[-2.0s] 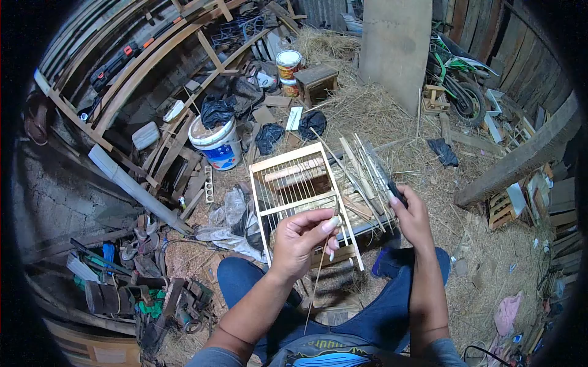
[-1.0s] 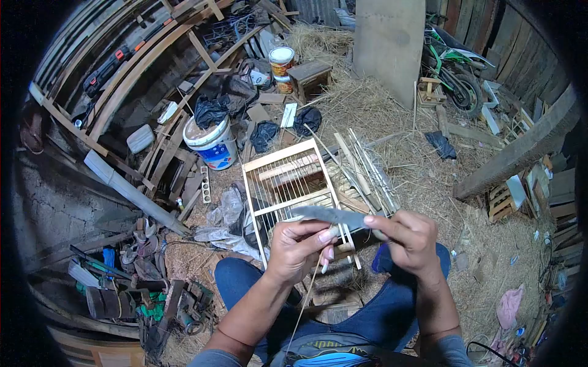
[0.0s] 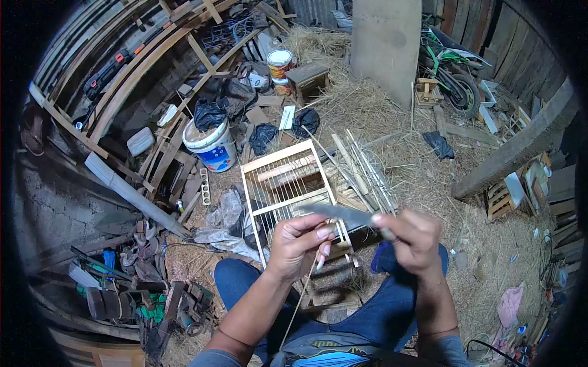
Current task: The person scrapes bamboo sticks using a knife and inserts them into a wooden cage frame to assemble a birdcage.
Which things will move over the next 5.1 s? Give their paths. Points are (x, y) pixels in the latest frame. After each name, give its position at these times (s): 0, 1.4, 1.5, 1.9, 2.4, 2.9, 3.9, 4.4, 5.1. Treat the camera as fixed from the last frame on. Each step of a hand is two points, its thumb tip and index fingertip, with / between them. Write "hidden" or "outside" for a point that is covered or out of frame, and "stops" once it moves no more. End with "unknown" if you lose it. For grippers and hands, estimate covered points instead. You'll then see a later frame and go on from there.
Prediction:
knife with black handle: (353, 216) (357, 214) (340, 234) (351, 217) (343, 231) (339, 235) (340, 238) (342, 244) (362, 197)
thin bamboo stick: (309, 277) (309, 275) (310, 276) (306, 283) (309, 283) (312, 281) (312, 282) (314, 284) (322, 293)
left hand: (323, 231)/(330, 211) (326, 237)/(336, 219) (327, 242)/(336, 221) (329, 243)/(337, 222) (332, 243)/(338, 222) (334, 244)/(339, 223) (335, 248)/(339, 230) (336, 251)/(341, 232) (348, 257)/(355, 244)
right hand: (387, 227)/(376, 213) (388, 233)/(379, 217) (378, 244)/(364, 232) (383, 234)/(371, 219) (381, 240)/(365, 228) (382, 249)/(362, 235) (383, 247)/(363, 236) (380, 255)/(364, 242) (361, 233)/(360, 228)

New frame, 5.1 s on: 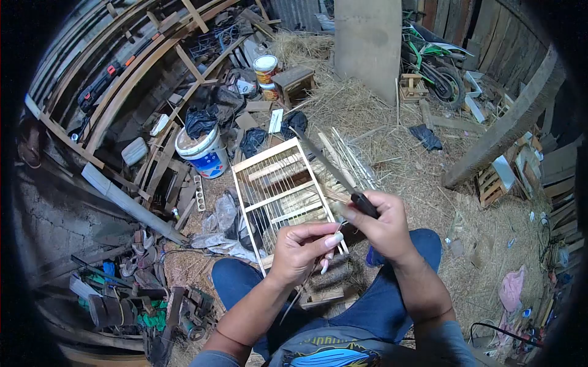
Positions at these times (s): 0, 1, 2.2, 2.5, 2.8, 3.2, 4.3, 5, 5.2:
knife with black handle: (340, 179) (327, 221) (324, 222) (349, 196) (324, 231) (340, 184) (311, 222) (327, 203) (333, 178)
thin bamboo stick: (311, 273) (299, 271) (297, 271) (294, 273) (295, 274) (301, 275) (288, 272) (287, 276) (296, 276)
left hand: (332, 237)/(339, 225) (320, 243)/(325, 222) (314, 237)/(322, 219) (310, 238)/(316, 218) (310, 238)/(320, 225) (323, 245)/(331, 225) (303, 238)/(312, 228) (301, 243)/(308, 225) (313, 243)/(321, 228)
right hand: (341, 212)/(341, 208) (356, 231)/(356, 217) (352, 228)/(351, 218) (372, 208)/(373, 199) (350, 237)/(352, 223) (339, 213)/(342, 207) (336, 234)/(335, 218) (350, 219)/(350, 204) (335, 212)/(336, 201)

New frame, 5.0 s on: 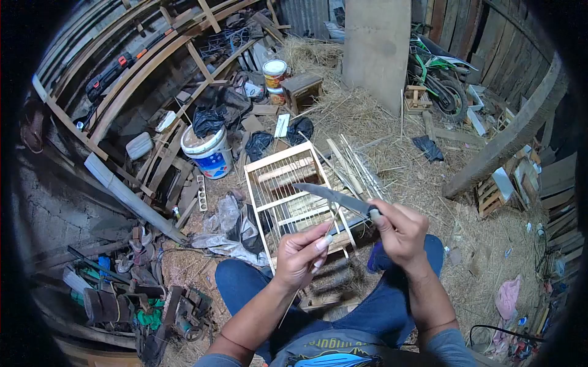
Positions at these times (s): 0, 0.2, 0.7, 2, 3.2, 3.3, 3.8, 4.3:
knife with black handle: (349, 202) (358, 178) (319, 234) (327, 232) (338, 218) (328, 233) (333, 224) (326, 233)
thin bamboo stick: (308, 272) (315, 273) (307, 278) (298, 279) (300, 282) (300, 284) (296, 283) (294, 286)
left hand: (323, 240)/(330, 223) (333, 241)/(341, 226) (323, 238)/(331, 219) (317, 240)/(328, 220) (318, 241)/(326, 226) (321, 242)/(329, 230) (314, 237)/(326, 226) (320, 243)/(327, 225)
right hand: (370, 217)/(370, 203) (360, 209)/(359, 201) (349, 241)/(349, 227) (352, 240)/(353, 229) (361, 227)/(362, 219) (353, 239)/(353, 231) (355, 230)/(356, 223) (351, 240)/(352, 231)

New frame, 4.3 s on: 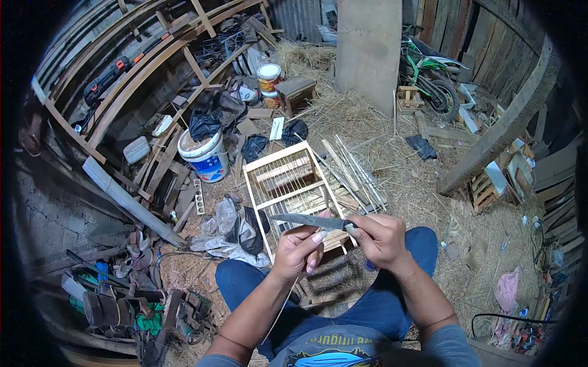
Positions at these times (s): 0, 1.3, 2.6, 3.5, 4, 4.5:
knife with black handle: (326, 223) (320, 234) (341, 213) (335, 212) (317, 228) (331, 224)
left hand: (321, 233)/(327, 217) (315, 240)/(326, 222) (314, 244)/(324, 227) (324, 244)/(331, 230) (316, 240)/(322, 223) (315, 242)/(328, 226)
right hand: (351, 229)/(351, 220) (349, 242)/(349, 232) (363, 223)/(365, 218) (337, 227)/(337, 219) (342, 237)/(341, 225) (353, 231)/(352, 217)

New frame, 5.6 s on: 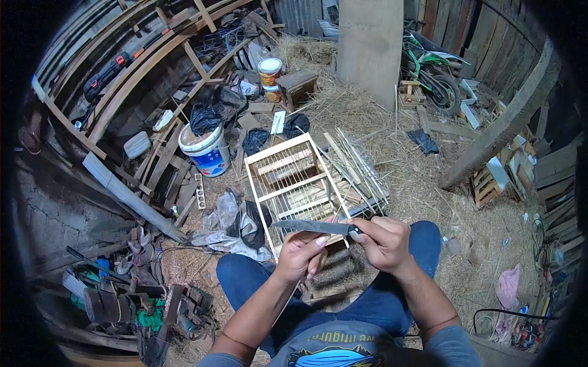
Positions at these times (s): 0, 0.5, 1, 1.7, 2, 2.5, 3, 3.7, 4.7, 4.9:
knife with black handle: (331, 228) (350, 202) (337, 224) (335, 235) (339, 233) (368, 201) (330, 242) (358, 203) (323, 229) (325, 224)
left hand: (322, 236)/(334, 222) (316, 237)/(333, 222) (320, 234)/(334, 227) (326, 239)/(335, 222) (325, 238)/(336, 225) (316, 244)/(327, 226) (319, 242)/(330, 227) (310, 244)/(323, 226) (316, 239)/(329, 228) (312, 239)/(326, 227)
right hand: (355, 234)/(353, 222) (369, 213)/(370, 204) (359, 229)/(359, 218) (355, 236)/(354, 224) (358, 232)/(357, 221) (384, 206)/(385, 198) (353, 240)/(352, 230) (379, 207)/(378, 199) (350, 234)/(349, 225) (349, 230)/(349, 223)

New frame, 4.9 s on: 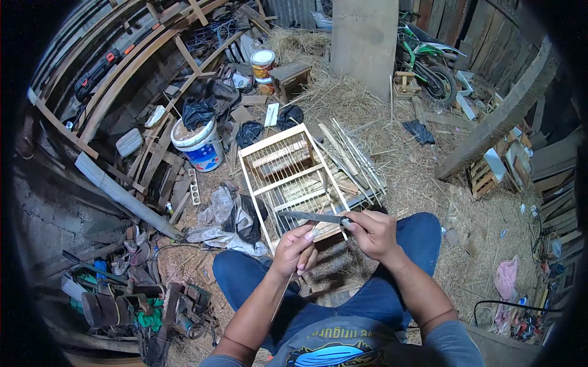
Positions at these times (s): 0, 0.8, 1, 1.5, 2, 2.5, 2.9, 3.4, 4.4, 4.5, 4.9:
knife with black handle: (327, 218) (337, 178) (339, 180) (339, 180) (339, 180) (339, 180) (339, 180) (339, 180) (339, 180) (339, 180) hidden
thin bamboo stick: (298, 261) (302, 241) (304, 240) (328, 231) (330, 219) (329, 222) (329, 225) (337, 223) stops
left hand: (311, 233)/(324, 220) (304, 211)/(314, 213) (305, 208)/(313, 208) (326, 196)/(327, 196) (300, 168)/(306, 179) (296, 169)/(301, 180) (311, 171)/(312, 181) (295, 178)/(293, 174) stops
right hand: (349, 223)/(348, 215) (343, 190)/(348, 184) (343, 187)/(349, 183) (331, 229)/(332, 225) (334, 231)/(336, 231) (333, 234)/(335, 235) (323, 205)/(324, 204) (324, 187)/(327, 189) stops

